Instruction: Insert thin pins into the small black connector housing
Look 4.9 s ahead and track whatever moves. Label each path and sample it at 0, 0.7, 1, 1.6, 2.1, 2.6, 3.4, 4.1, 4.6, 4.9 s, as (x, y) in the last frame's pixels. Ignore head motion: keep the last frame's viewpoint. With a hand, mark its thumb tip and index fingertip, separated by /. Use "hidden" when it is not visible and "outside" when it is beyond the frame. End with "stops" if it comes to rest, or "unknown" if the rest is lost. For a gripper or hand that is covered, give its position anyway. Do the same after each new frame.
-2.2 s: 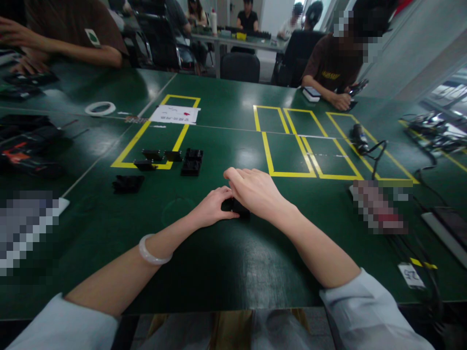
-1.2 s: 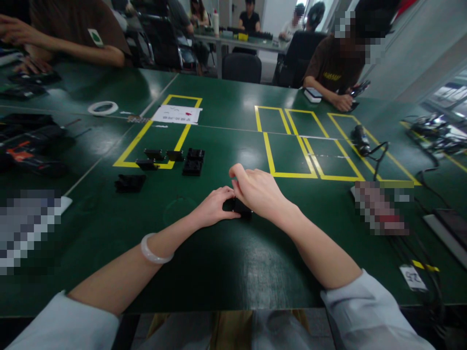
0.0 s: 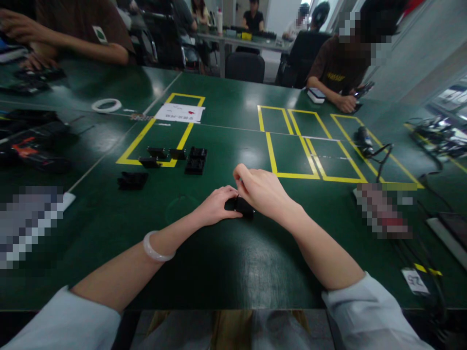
right hand: (240, 180)/(238, 180) (239, 183)/(237, 182) (236, 187)/(234, 186) (233, 188)/(238, 187) (235, 193)/(233, 193) (234, 189)/(241, 189) (233, 188)/(239, 191) (238, 186)/(239, 188) stops

